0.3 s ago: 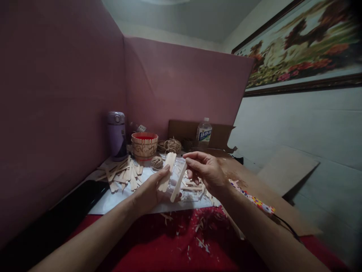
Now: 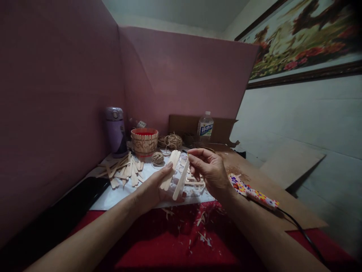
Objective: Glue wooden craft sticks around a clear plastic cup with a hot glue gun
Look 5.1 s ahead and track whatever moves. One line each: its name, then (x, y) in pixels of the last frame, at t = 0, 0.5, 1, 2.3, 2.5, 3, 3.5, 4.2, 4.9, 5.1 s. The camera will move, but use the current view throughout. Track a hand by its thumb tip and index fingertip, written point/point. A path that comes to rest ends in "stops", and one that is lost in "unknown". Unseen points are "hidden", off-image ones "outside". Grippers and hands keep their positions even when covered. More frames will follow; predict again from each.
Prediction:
clear plastic cup with craft sticks attached: (176, 174) (179, 176) (179, 176) (180, 178) (181, 177) (176, 173) (176, 172) (172, 166) stops
wooden craft stick: (181, 180) (181, 178) (182, 179) (183, 180) (183, 179) (179, 173) (180, 173) (173, 163) (173, 165) (175, 166)
left hand: (173, 165)/(184, 173) (176, 166)/(186, 172) (178, 168)/(186, 172) (186, 183)/(184, 173) (185, 181)/(184, 174) (182, 174)/(182, 168) (178, 167)/(184, 167) (169, 160)/(178, 158) (169, 161)/(178, 159) (172, 162)/(179, 161)
right hand: (189, 156)/(189, 154) (188, 155)/(189, 154) (188, 156)/(189, 155) (187, 157)/(187, 157) (190, 154)/(189, 153) (182, 173)/(186, 153) (180, 175)/(185, 154) (186, 174)/(181, 168) (183, 181)/(174, 175) (185, 177)/(175, 169)

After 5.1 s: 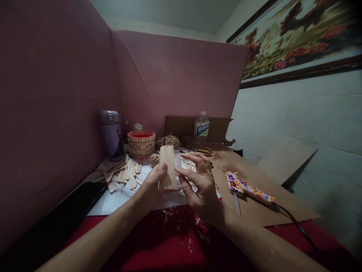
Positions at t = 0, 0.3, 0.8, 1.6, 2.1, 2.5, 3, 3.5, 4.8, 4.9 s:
clear plastic cup with craft sticks attached: (170, 168) (170, 168) (173, 171) (176, 180) stops
wooden craft stick: (173, 167) (173, 167) (177, 171) (181, 180) (181, 179) (181, 179) (181, 179) (179, 176) (180, 179) (180, 179)
left hand: (169, 163)/(177, 162) (169, 164)/(177, 163) (177, 170)/(177, 162) (184, 185)/(177, 166) (183, 185)/(177, 167) (182, 182)/(178, 169) (183, 183)/(178, 172) (183, 179)/(180, 171) (186, 183)/(185, 174) (186, 183)/(185, 173)
right hand: (183, 178)/(172, 170) (182, 179)/(171, 171) (185, 173)/(176, 160) (184, 166)/(185, 166) (185, 163)/(184, 165) (186, 161)/(183, 163) (184, 165)/(188, 154) (199, 150)/(200, 153) (181, 165)/(186, 174) (181, 166)/(185, 174)

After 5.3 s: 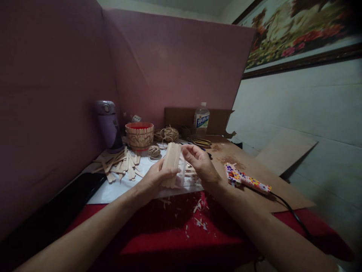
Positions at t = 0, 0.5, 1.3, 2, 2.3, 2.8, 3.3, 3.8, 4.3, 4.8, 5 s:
clear plastic cup with craft sticks attached: (173, 166) (165, 156) (168, 165) (168, 166) (168, 167) (168, 168) (168, 168) (166, 162) (170, 167) stops
wooden craft stick: (176, 165) (168, 155) (175, 167) (173, 169) (173, 169) (173, 170) (172, 169) (167, 160) (171, 166) stops
left hand: (179, 168)/(179, 160) (170, 158)/(166, 149) (177, 170)/(165, 155) (176, 172)/(170, 152) (176, 171)/(170, 157) (175, 172)/(171, 157) (177, 172)/(171, 157) (171, 159)/(170, 157) (177, 162)/(176, 160) stops
right hand: (183, 149)/(181, 150) (168, 174)/(174, 144) (184, 173)/(185, 174) (184, 160)/(173, 153) (185, 162)/(172, 153) (189, 166)/(172, 157) (184, 163)/(172, 154) (167, 188)/(169, 147) (171, 198)/(167, 147) (167, 195)/(165, 148) (167, 193)/(166, 146)

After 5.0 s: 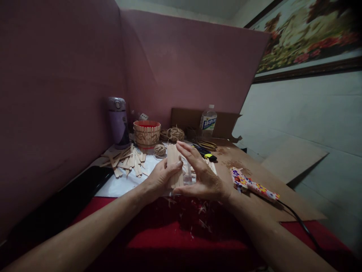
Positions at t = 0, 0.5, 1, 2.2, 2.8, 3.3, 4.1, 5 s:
clear plastic cup with craft sticks attached: (178, 166) (178, 166) (177, 165) (179, 168) (171, 160) (171, 159) (166, 156) (166, 157)
wooden craft stick: (180, 165) (180, 166) (180, 165) (182, 169) (173, 158) (173, 157) hidden hidden
left hand: (184, 161)/(183, 162) (184, 161)/(184, 161) (183, 160)/(182, 161) (186, 163)/(183, 158) (176, 153)/(176, 154) (175, 151)/(179, 153) (174, 154)/(164, 150) (176, 155)/(165, 152)
right hand: (173, 192)/(176, 145) (175, 191)/(178, 143) (175, 195)/(179, 142) (179, 202)/(179, 144) (181, 179)/(185, 140) (175, 180)/(176, 147) (201, 156)/(200, 160) (198, 157)/(197, 161)

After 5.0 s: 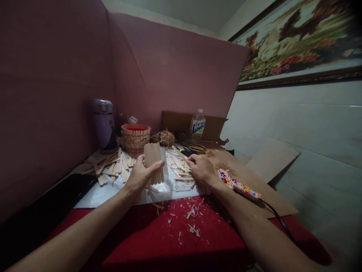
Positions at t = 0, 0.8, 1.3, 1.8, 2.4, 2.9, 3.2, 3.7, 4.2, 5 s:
clear plastic cup with craft sticks attached: (155, 162) (156, 163) (157, 164) (160, 166) (161, 167) (153, 152) stops
wooden craft stick: hidden (182, 150) (181, 150) (180, 150) (179, 149) (175, 150) (183, 149) (183, 143) (178, 146) (177, 161)
left hand: (165, 160)/(154, 157) (166, 165)/(153, 155) (167, 168)/(157, 154) (164, 163)/(155, 150) (168, 174)/(159, 156) (158, 146)/(153, 140) (190, 148)/(186, 151) (169, 155)/(169, 155) (170, 143)/(167, 145) (181, 155)/(177, 159)
right hand: (188, 161)/(186, 165) (184, 161)/(186, 164) (187, 164)/(186, 166) (185, 164)/(185, 166) (185, 165)/(185, 165) (183, 164)/(181, 165) (187, 162)/(184, 163) (188, 159)/(187, 160) (184, 162)/(184, 164) (179, 167)/(183, 176)

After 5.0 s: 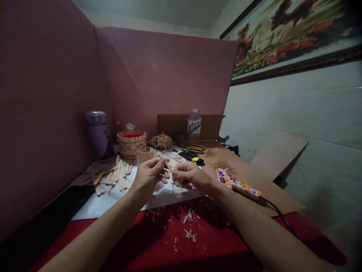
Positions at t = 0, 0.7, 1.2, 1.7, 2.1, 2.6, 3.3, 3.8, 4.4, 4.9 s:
left hand: (171, 159)/(169, 164) (171, 163)/(170, 168) (170, 164)/(169, 172) (169, 166)/(168, 173) (171, 164)/(170, 169) (170, 166)/(169, 171) (168, 167)/(167, 173) (169, 167)/(167, 172) (175, 166)/(171, 177) (171, 170)/(169, 173)
right hand: (170, 172)/(176, 181) (168, 173)/(176, 184) (171, 178)/(178, 189) (171, 180)/(180, 190) (172, 178)/(181, 186) (171, 179)/(179, 187) (172, 180)/(179, 189) (171, 180)/(180, 188) (172, 171)/(172, 179) (169, 175)/(174, 183)

